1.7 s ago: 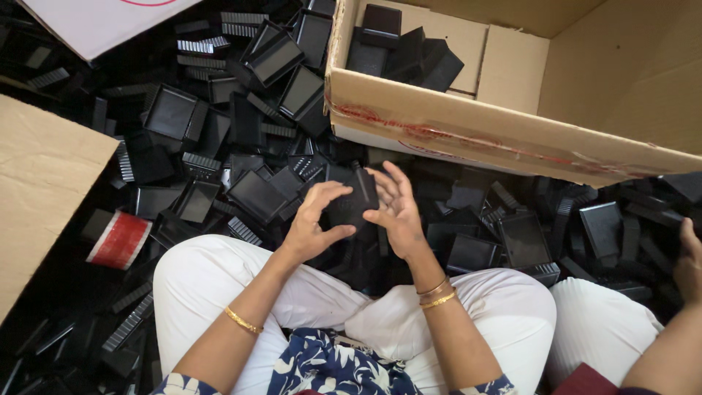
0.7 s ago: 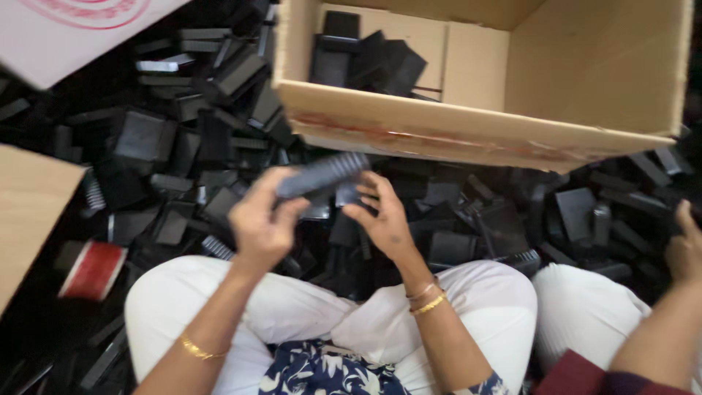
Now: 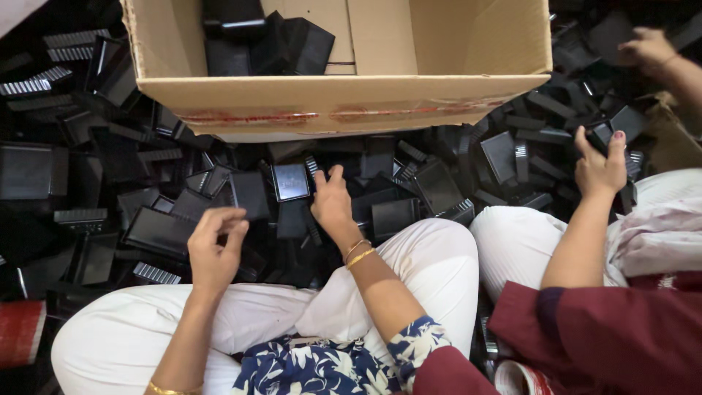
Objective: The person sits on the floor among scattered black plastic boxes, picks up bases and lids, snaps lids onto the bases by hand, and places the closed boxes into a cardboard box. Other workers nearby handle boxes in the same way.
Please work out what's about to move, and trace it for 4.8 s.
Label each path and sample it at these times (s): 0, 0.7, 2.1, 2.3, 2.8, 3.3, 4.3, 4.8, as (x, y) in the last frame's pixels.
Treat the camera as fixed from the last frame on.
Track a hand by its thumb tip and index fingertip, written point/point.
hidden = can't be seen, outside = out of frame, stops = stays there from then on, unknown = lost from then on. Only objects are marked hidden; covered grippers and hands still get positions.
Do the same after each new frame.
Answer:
black plastic box: (315, 176) (279, 224) hidden hidden hidden hidden hidden hidden
black plastic box: hidden hidden (335, 155) (340, 150) (354, 155) (334, 188) (292, 203) (208, 145)
left hand: (241, 219)/(239, 209) (285, 245)/(255, 203) (315, 184)/(297, 153) (308, 178)/(297, 155) (328, 208)/(302, 169) (292, 220)/(277, 190) (283, 226)/(270, 205) (215, 153)/(176, 116)
right hand: (316, 196)/(317, 175) (295, 223)/(292, 193) (350, 142)/(371, 111) (350, 139)/(379, 108) (360, 146)/(389, 112) (333, 193)/(342, 152) (317, 204)/(312, 182) (316, 209)/(324, 177)

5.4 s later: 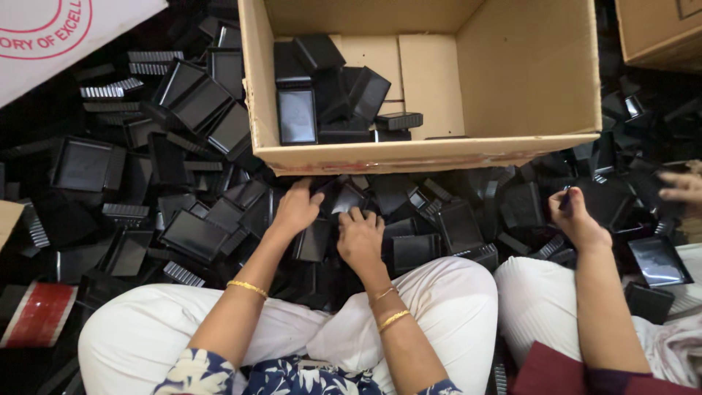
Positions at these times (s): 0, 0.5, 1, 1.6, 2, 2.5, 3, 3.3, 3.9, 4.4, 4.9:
black plastic box: (349, 203) (340, 236) (338, 242) (334, 227) (327, 243) (333, 242) (333, 234) (311, 233) (342, 147) (374, 59) (374, 59)
black plastic box: hidden hidden hidden hidden hidden hidden hidden hidden (315, 237) (322, 232) (321, 220)
left hand: (324, 192)/(315, 177) (286, 212)/(282, 198) (330, 260)/(333, 254) (295, 253)/(293, 213) (324, 271)/(324, 234) (337, 275)/(333, 238) (314, 261)/(310, 232) (294, 250)/(288, 230) (230, 113)/(168, 63) (146, 200)/(140, 195) (241, 222)/(237, 212)
right hand: (343, 227)/(343, 219) (369, 207)/(360, 214) (359, 222)/(350, 218) (333, 231)/(352, 201) (369, 229)/(351, 197) (371, 230)/(353, 200) (370, 214)/(351, 195) (333, 225)/(329, 212) (299, 267)/(322, 249) (301, 253)/(331, 245) (308, 251)/(325, 236)

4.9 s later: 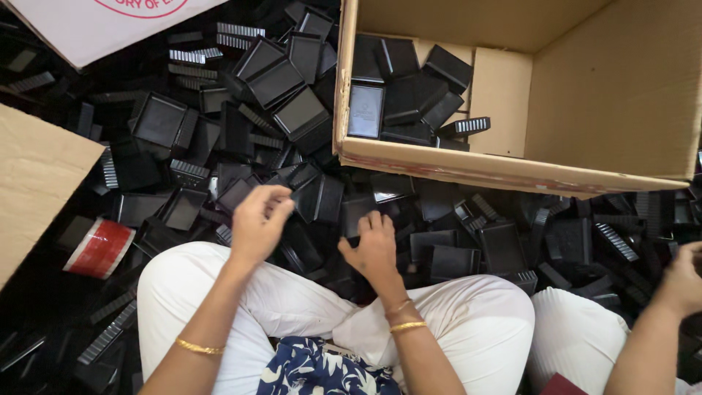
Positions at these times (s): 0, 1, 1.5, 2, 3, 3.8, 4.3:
red tape roll: (100, 248) (110, 235) (111, 244) stops
black plastic box: (358, 215) (361, 213) (360, 216) (355, 216) (317, 264) (327, 229) (326, 231)
left hand: (289, 201)/(286, 191) (118, 241)/(114, 237) (158, 261)/(151, 239) (125, 304)/(92, 282) (314, 239)/(318, 222) (326, 259)/(325, 220) (320, 261)/(325, 227)
right hand: (340, 242)/(359, 231) (360, 216)/(374, 189) (356, 219)/(369, 192) (352, 222)/(364, 194) (332, 275)/(321, 220) (330, 253)/(349, 195) (330, 257)/(350, 195)

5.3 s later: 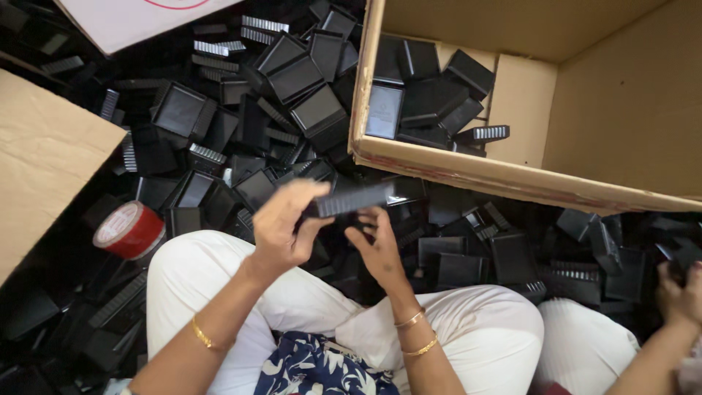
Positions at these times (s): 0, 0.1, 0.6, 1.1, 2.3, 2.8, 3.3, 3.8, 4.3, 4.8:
black plastic box: (353, 200) (392, 152) (436, 107) (488, 55) stops
black plastic box: hidden hidden (310, 234) (348, 238) (330, 227) (335, 214) (341, 223) (342, 218) (421, 55) (393, 62)
black plastic box: hidden hidden hidden hidden hidden hidden hidden hidden (308, 247) (346, 221)
left hand: (324, 211)/(319, 187) (326, 164)/(328, 139) (148, 205)/(138, 198) (118, 302)/(86, 287) (322, 206)/(326, 182) (336, 232)/(333, 204) (343, 243)/(346, 214) (326, 228)/(322, 207) (386, 92)/(376, 34) (313, 198)/(302, 171)
right hand: (348, 234)/(360, 212) (332, 253)/(344, 222) (330, 261)/(331, 245) (367, 218)/(363, 218) (360, 238)/(353, 208) (351, 236)/(361, 200) (346, 239)/(357, 201) (359, 223)/(366, 209) (310, 257)/(324, 229) (372, 215)/(363, 208)

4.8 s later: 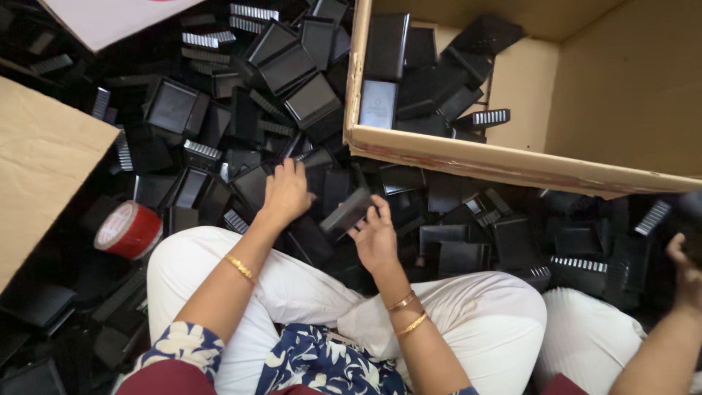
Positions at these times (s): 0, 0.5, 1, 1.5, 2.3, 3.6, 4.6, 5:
black plastic box: (347, 212) (354, 232) (355, 228) (348, 210) hidden hidden hidden hidden
black plastic box: hidden hidden hidden hidden (308, 236) (318, 259) (337, 238) (310, 238)
black plastic lid: hidden hidden hidden hidden hidden (156, 292) (224, 218) (247, 203)
left hand: (313, 190)/(300, 163) (343, 230)/(344, 204) (361, 261)/(364, 221) (331, 227)/(328, 205) (180, 157)/(181, 141) (164, 283)/(170, 262) (218, 227)/(212, 221) (241, 226)/(235, 197)
right hand: (373, 205)/(364, 198) (380, 205)/(355, 201) (395, 205)/(366, 191) (364, 212)/(364, 196) (315, 250)/(320, 221) (304, 264)/(312, 252) (348, 213)/(331, 206) (327, 232)/(323, 204)

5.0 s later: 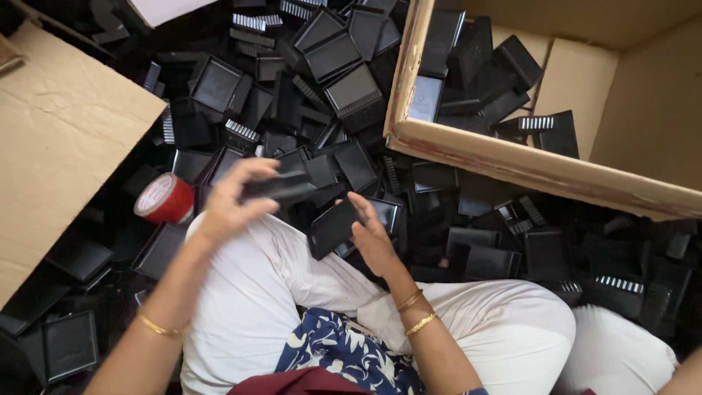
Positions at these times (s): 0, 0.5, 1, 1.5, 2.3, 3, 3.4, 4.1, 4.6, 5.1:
black plastic box: (335, 227) (338, 222) (340, 215) (433, 35) hidden hidden hidden hidden hidden hidden
black plastic box: hidden hidden hidden (332, 225) (343, 222) (351, 216) (348, 228) (346, 216) (347, 212) (357, 212)
black plastic lid: (280, 187) (338, 222) (340, 211) (433, 35) hidden hidden hidden hidden hidden hidden
black plastic lid: hidden hidden hidden hidden hidden (110, 220) (312, 238) (344, 215) (345, 211) (355, 211)
left hand: (272, 208)/(269, 179) (339, 251)/(340, 218) (318, 222)/(312, 201) (332, 83)/(335, 32) (136, 228)/(121, 226) (126, 206)/(112, 210) (305, 210)/(314, 200) (344, 238)/(346, 208) (345, 240)/(348, 206) (346, 246)/(352, 208)
right hand: (352, 224)/(350, 195) (365, 225)/(362, 187) (351, 222)/(353, 202) (338, 257)/(346, 223) (346, 248)/(360, 214) (345, 226)/(366, 197) (357, 245)/(344, 204) (358, 227)/(361, 188) (351, 237)/(365, 185) (373, 217)/(381, 182)

